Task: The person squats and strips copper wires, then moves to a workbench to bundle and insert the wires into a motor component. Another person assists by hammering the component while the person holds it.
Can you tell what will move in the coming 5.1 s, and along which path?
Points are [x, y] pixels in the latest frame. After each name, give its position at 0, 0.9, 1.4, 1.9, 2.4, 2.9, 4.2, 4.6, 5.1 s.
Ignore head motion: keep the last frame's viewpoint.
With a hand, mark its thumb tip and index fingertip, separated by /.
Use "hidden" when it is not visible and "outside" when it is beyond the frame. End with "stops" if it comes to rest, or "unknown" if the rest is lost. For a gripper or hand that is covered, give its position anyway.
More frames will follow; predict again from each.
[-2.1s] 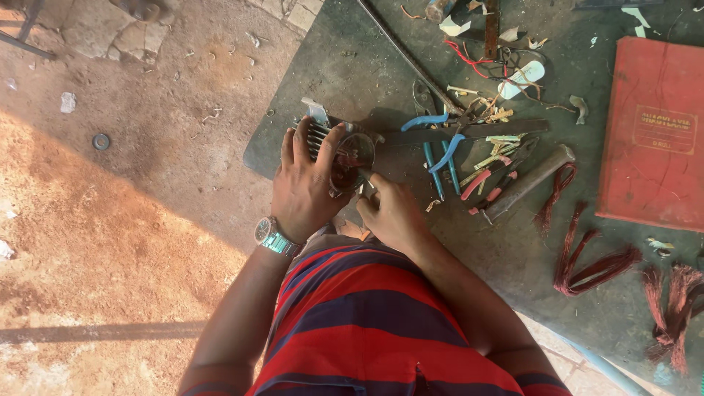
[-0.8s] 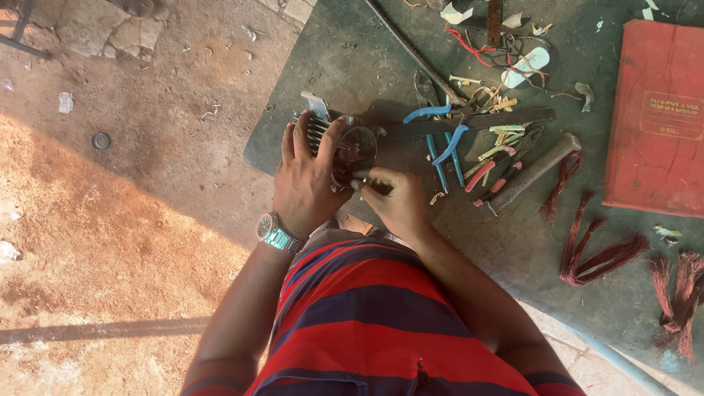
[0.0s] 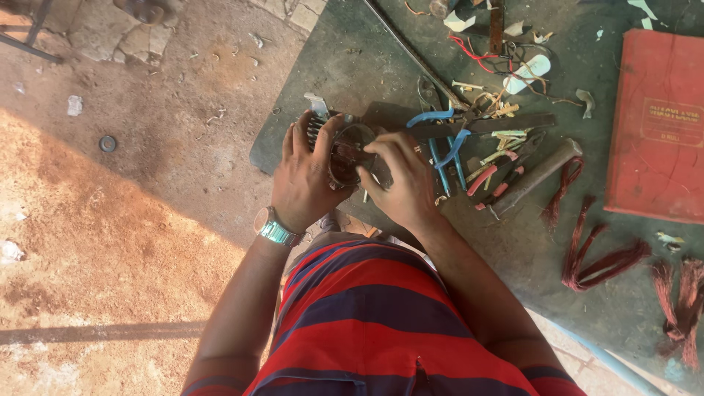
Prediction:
finned metal motor housing with copper windings: [341, 147] [335, 143] [340, 117] [342, 126] [329, 136] [326, 137] [334, 120] [327, 116] [321, 120]
left hand: [355, 187]/[339, 117] [352, 187]/[333, 114] [347, 181]/[298, 113] [390, 115]/[378, 82] [370, 123]/[348, 79] [365, 148]/[340, 89] [376, 129]/[346, 60] [369, 120]/[338, 59] [362, 126]/[334, 66]
right hand: [361, 167]/[368, 150] [349, 148]/[339, 110] [366, 139]/[346, 110] [354, 153]/[344, 125] [385, 159]/[387, 122] [422, 183]/[426, 158] [437, 208]/[442, 195] [435, 207]/[439, 198] [434, 208]/[436, 198]

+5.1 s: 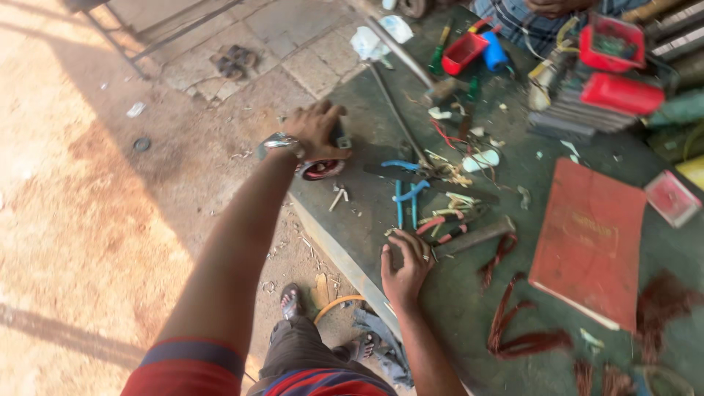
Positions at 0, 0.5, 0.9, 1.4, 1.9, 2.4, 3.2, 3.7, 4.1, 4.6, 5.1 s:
left hand: [350, 159]/[344, 114] [363, 154]/[353, 103] [365, 156]/[354, 107] [373, 155]/[358, 112] [367, 162]/[357, 116] [363, 160]/[355, 116] [360, 162]/[353, 119] [362, 160]/[353, 117] [364, 161]/[355, 114] [348, 128]/[351, 113] [338, 123]/[335, 92]
right hand: [387, 247]/[391, 239] [392, 238]/[396, 236] [402, 233]/[406, 237] [400, 235]/[404, 238] [507, 269]/[562, 232] [551, 158]/[600, 120] [601, 121]/[645, 81] [605, 127]/[636, 98] unknown

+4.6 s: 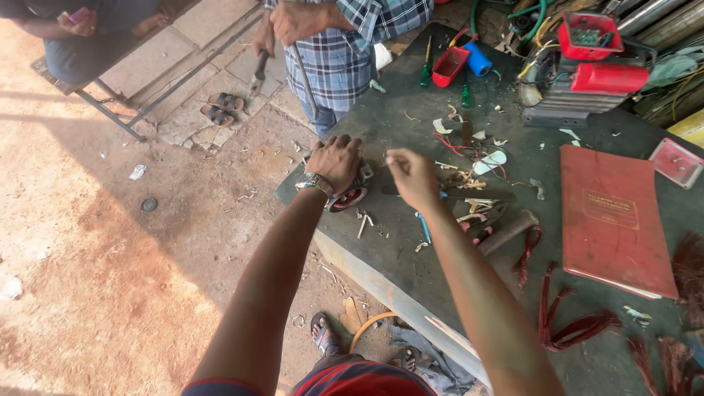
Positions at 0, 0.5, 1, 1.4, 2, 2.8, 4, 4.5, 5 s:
finned metal motor housing with copper windings: [342, 181] [346, 173] [340, 171] [336, 172] [342, 171] [334, 173] stops
left hand: [359, 156]/[358, 141] [349, 153]/[341, 126] [322, 144]/[304, 160] [318, 145]/[304, 165] [327, 146]/[310, 168] [317, 148]/[307, 166] [312, 150]/[308, 172] stops
right hand: [387, 156]/[386, 153] [356, 151]/[358, 150] [347, 150]/[351, 127] [336, 141]/[342, 138] [340, 140]/[348, 142] [332, 140]/[343, 140] [331, 142]/[342, 144] stops

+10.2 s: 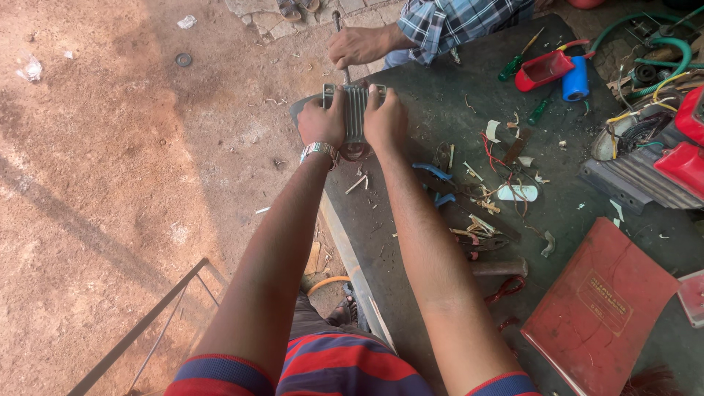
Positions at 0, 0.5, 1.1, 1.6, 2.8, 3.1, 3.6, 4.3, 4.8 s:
right hand: [373, 85]/[379, 95] [373, 85]/[379, 95] [374, 86]/[379, 97] [373, 85]/[380, 94] [371, 90]/[385, 74] [376, 84]/[386, 71] [375, 84]/[383, 73] [380, 82]/[383, 77] [373, 81]/[376, 75]

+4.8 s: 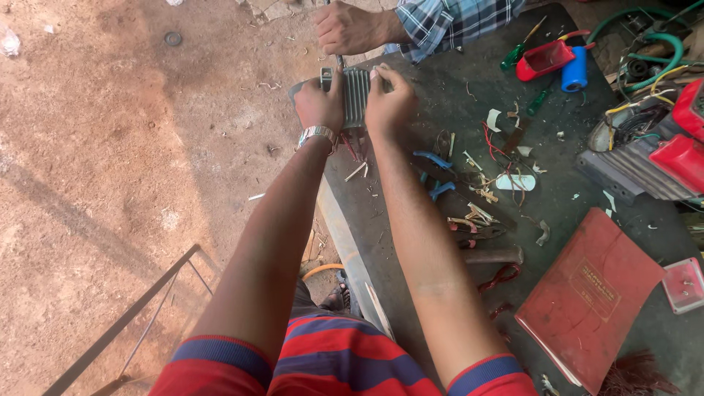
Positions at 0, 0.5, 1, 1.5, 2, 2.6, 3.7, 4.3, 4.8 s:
left hand: [342, 58]/[333, 81] [339, 58]/[326, 78] [333, 56]/[321, 74] [340, 49]/[327, 66] [333, 56]/[322, 70] [338, 58]/[330, 74] [341, 56]/[330, 73] [334, 57]/[321, 74] [319, 62]/[309, 78]
right hand: [374, 64]/[377, 58] [369, 64]/[373, 60] [367, 65]/[371, 57] [379, 65]/[379, 57] [377, 67]/[377, 60] [379, 67]/[378, 56] [377, 66]/[378, 62] [393, 66]/[434, 28] [397, 149]/[414, 132]

